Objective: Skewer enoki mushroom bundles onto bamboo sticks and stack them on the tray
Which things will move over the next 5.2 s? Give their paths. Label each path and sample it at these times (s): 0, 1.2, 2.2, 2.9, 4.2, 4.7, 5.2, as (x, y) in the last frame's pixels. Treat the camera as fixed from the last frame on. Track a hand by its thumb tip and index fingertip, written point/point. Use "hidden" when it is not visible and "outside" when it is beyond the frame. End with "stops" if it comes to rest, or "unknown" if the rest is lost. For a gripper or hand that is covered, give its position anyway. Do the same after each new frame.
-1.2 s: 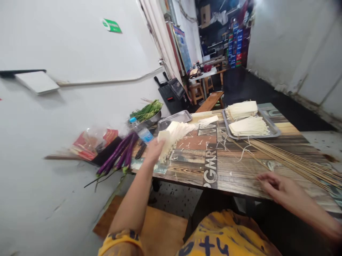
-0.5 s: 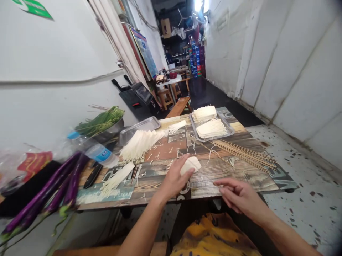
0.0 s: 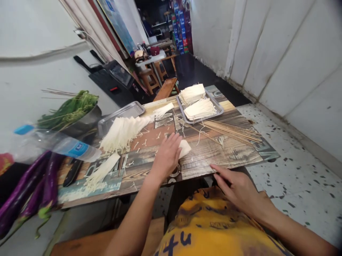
enoki mushroom bundle: (182, 149) hidden (174, 150) (176, 149) (180, 148) (180, 148) (178, 145)
bamboo skewer: (201, 161) (197, 166) (195, 166) (192, 163) (192, 164) (190, 157) (189, 147)
right hand: (218, 176)/(209, 165) (213, 185)/(205, 174) (209, 187)/(200, 174) (203, 183)/(197, 169) (202, 187)/(194, 171) (198, 178)/(191, 163) (197, 151)/(191, 149)

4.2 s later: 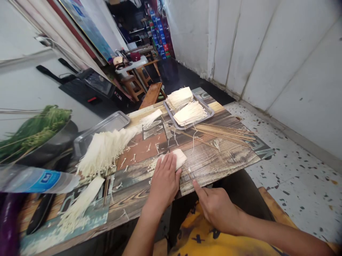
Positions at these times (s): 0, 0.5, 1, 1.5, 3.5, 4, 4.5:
enoki mushroom bundle: (174, 158) (174, 158) (171, 156) (178, 164) (190, 113) stops
bamboo skewer: (190, 174) (187, 167) (184, 158) (187, 166) hidden hidden hidden
enoki mushroom bundle: hidden hidden hidden hidden hidden (116, 136) (108, 139)
left hand: (179, 168)/(177, 156) (180, 168)/(176, 155) (171, 174)/(162, 158) (169, 169)/(165, 147) (176, 104)/(176, 107) (125, 132)/(104, 121) (113, 142)/(105, 136)
right hand: (204, 199)/(193, 182) (198, 190)/(189, 173) (194, 161)/(187, 159) (204, 170)/(193, 171) (222, 158)/(219, 161) (221, 161)/(219, 157) unknown

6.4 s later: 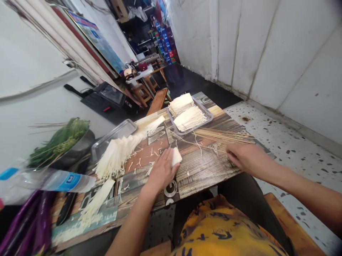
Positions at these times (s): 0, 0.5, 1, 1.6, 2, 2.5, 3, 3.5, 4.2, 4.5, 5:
enoki mushroom bundle: (174, 158) (171, 159) (169, 159) (165, 160) (163, 160) (165, 160) (164, 159) (160, 152) (164, 142) (161, 141) (162, 149)
bamboo skewer: (207, 148) (197, 168) (201, 148) (202, 152) hidden hidden hidden hidden hidden hidden hidden
enoki bundle on a bamboo skewer: (156, 124) (156, 124) (156, 124) (156, 124) (156, 124) (154, 125) (151, 126) (146, 126) (198, 159) (196, 158) (191, 153)
left hand: (178, 164)/(174, 149) (171, 163)/(175, 156) (169, 163)/(173, 166) (183, 169)/(181, 155) (181, 160)/(183, 155) (184, 161)/(183, 158) (178, 159)/(180, 158) (159, 154)/(162, 150) (168, 145)/(165, 139) (161, 144)/(164, 140) (165, 161)/(165, 149)
right hand: (229, 153)/(230, 157) (211, 173)/(213, 176) (212, 160)/(210, 150) (220, 165)/(219, 159) (181, 141)/(184, 139) (162, 131)/(164, 126) unknown

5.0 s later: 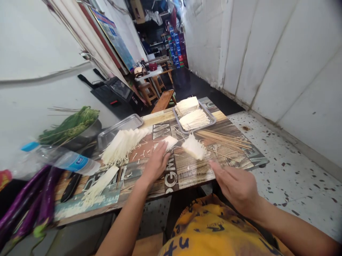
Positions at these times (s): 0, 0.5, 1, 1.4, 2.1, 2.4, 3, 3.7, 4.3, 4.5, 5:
enoki mushroom bundle: (167, 144) (164, 146) (166, 145) (173, 147) (175, 148) (175, 149) (176, 149) (176, 149) (176, 149) (176, 149) (172, 149)
enoki bundle on a bamboo skewer: (194, 147) (186, 167) (181, 165) (188, 177) (189, 179) (189, 178) (188, 178) (188, 178) (184, 176) stops
left hand: (168, 154)/(169, 143) (169, 168)/(173, 159) (167, 153)/(163, 143) (175, 152)/(174, 142) (177, 152)/(177, 144) unknown
right hand: (218, 174)/(207, 162) (206, 192)/(196, 183) (211, 180)/(202, 170) (216, 184)/(206, 173) (218, 187)/(207, 175) (217, 186)/(206, 175) (216, 186)/(205, 174) (216, 186)/(205, 174) (213, 187)/(202, 173) (212, 189)/(200, 173) (210, 187)/(201, 173)

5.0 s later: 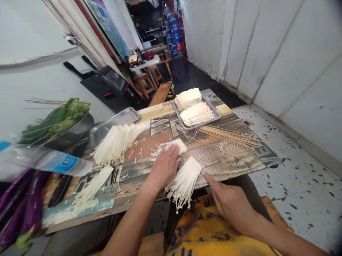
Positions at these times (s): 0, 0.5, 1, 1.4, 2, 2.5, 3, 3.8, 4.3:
enoki mushroom bundle: (174, 147) (172, 148) (172, 147) (173, 147) (172, 146) (167, 144) (151, 151) (157, 159) (157, 160)
enoki bundle on a bamboo skewer: (186, 180) (184, 178) (181, 174) (182, 174) (179, 166) (173, 165) (172, 155) (176, 160) hidden
left hand: (180, 158)/(180, 147) (180, 159)/(180, 148) (178, 156)/(181, 148) (181, 159)/(179, 147) (182, 158)/(180, 147) (160, 144)/(159, 134) unknown
right hand: (217, 190)/(206, 174) (217, 195)/(203, 176) (211, 189)/(198, 173) (209, 187)/(198, 171) (196, 178)/(191, 164) (194, 169)/(188, 161) (192, 171)/(180, 165) (199, 179)/(185, 174) unknown

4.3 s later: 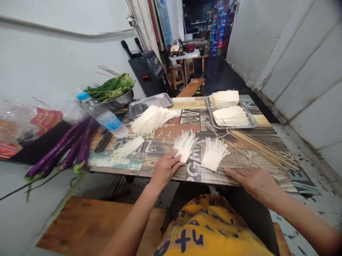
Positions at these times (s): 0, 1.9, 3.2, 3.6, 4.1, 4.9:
enoki mushroom bundle: (184, 146) (156, 142) (162, 143) stops
enoki bundle on a bamboo skewer: hidden (217, 161) (219, 177) (219, 178) (219, 185) (219, 185)
thin enoki mushroom bundle: hidden (187, 152) (198, 150) (204, 150) (208, 150) (209, 150)
left hand: (182, 162)/(182, 157) (169, 130)/(171, 131) (196, 152)/(198, 148) (204, 154)/(206, 154) (208, 155)/(211, 153) (208, 155)/(214, 152)

